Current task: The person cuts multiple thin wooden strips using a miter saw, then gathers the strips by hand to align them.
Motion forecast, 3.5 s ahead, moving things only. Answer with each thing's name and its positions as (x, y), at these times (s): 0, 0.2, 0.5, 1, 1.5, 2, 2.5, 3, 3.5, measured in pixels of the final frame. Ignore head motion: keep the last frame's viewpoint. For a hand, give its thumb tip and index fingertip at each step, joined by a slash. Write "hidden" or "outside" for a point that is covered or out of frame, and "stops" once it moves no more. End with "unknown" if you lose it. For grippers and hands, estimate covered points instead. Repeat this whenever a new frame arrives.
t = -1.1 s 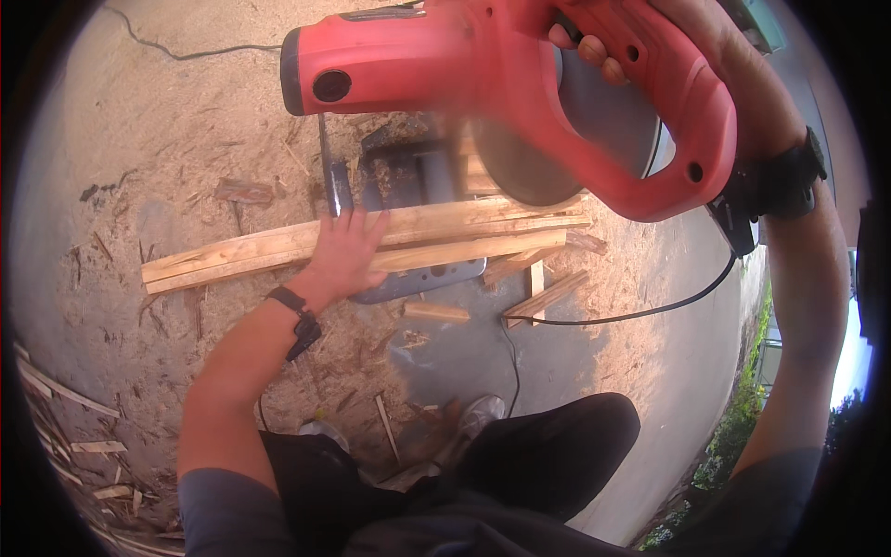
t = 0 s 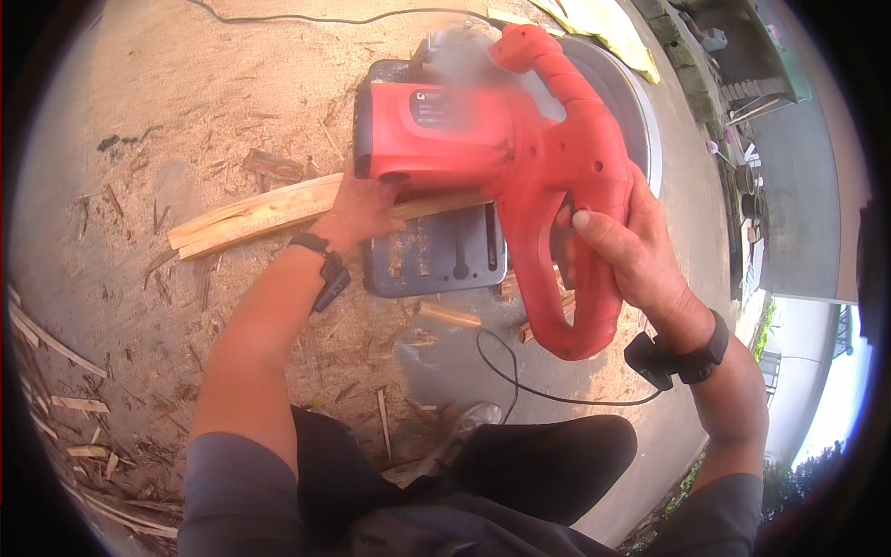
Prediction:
red miter saw: (529, 153) (535, 108) (590, 72) (561, 85) (565, 81) (566, 92) (533, 129) (510, 163) (582, 70)
bundle of long thin wooden strips: (355, 199) (333, 199) (368, 231) (412, 277) (421, 209) (443, 211) (444, 200) (430, 200) (394, 204)
left hand: (402, 225)/(399, 179) (361, 225)/(350, 165) (400, 260)/(395, 212) (397, 289)/(402, 259) (412, 230)/(409, 197) (406, 230)/(395, 194) (418, 219)/(410, 178) (419, 219)/(416, 184) (410, 222)/(410, 191)
right hand: (582, 204)/(583, 162) (631, 80)/(614, 94) (672, 14)/(609, 12) (650, 33)/(590, 23) (652, 28)/(613, 31) (648, 34)/(628, 63) (613, 154)/(595, 131) (557, 222)/(563, 172) (826, 209)/(787, 144)

